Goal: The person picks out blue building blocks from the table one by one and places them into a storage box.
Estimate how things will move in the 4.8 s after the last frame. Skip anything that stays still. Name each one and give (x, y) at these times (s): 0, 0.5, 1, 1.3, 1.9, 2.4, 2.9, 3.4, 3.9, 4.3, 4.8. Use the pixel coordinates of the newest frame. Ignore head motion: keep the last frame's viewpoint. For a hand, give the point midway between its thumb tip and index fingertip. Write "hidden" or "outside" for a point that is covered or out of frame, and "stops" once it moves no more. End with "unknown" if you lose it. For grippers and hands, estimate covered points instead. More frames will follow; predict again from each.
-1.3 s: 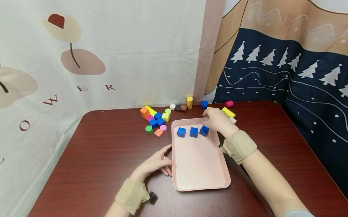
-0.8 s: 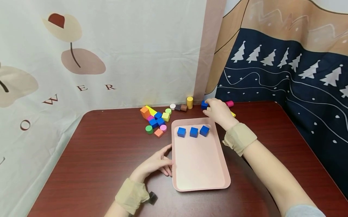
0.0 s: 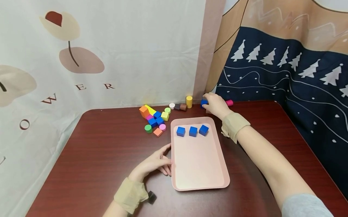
blue wooden cube: (204, 103) (204, 104) (204, 104) (203, 105) (203, 105) (203, 105) (202, 103) (201, 100) (199, 102) (194, 108) (185, 119)
right hand: (198, 101) (198, 104) (198, 104) (197, 105) (198, 105) (198, 103) (196, 102) (194, 100) (191, 102) (186, 110) (177, 121)

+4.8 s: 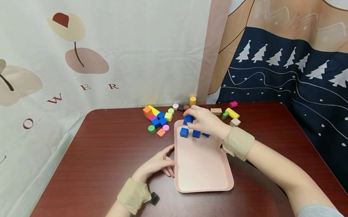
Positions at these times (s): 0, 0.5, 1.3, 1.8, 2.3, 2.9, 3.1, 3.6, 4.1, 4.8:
blue wooden cube: (189, 120) (184, 132) (184, 143) stops
right hand: (181, 122) (176, 133) (176, 145) (176, 145) (176, 145) (176, 138) (182, 131) (205, 122) (218, 130) (216, 140)

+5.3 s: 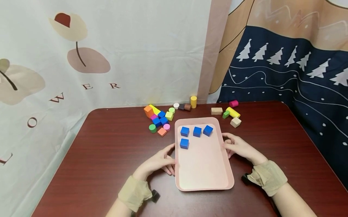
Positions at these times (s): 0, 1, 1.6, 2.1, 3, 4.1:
left hand: (173, 153) (154, 121) stops

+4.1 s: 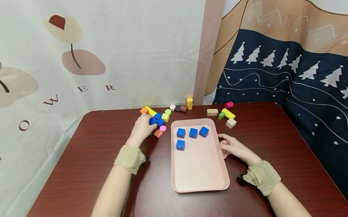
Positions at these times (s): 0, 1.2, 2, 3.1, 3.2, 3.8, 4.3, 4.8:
blue wooden cube: (153, 121) (180, 126) (195, 136) (195, 141) (195, 141) (195, 143) stops
left hand: (150, 121) (178, 126) (193, 136) (193, 142) stops

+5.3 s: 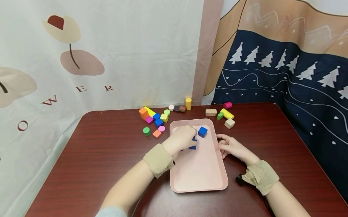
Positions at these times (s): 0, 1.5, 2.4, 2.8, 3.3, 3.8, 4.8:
blue wooden cube: (159, 122) hidden (160, 120) (160, 120) (160, 120) (160, 120) (168, 119)
left hand: (191, 141) (158, 114) (157, 119) (157, 120) (156, 121) (156, 120) (165, 120)

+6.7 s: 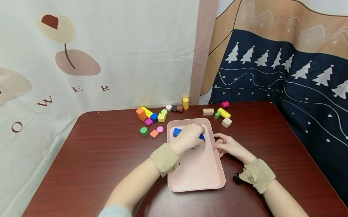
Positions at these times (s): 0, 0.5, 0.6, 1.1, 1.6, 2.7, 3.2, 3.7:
left hand: (199, 138) (197, 141) (197, 141) (198, 142) (199, 142) (192, 129) (175, 122) (162, 115)

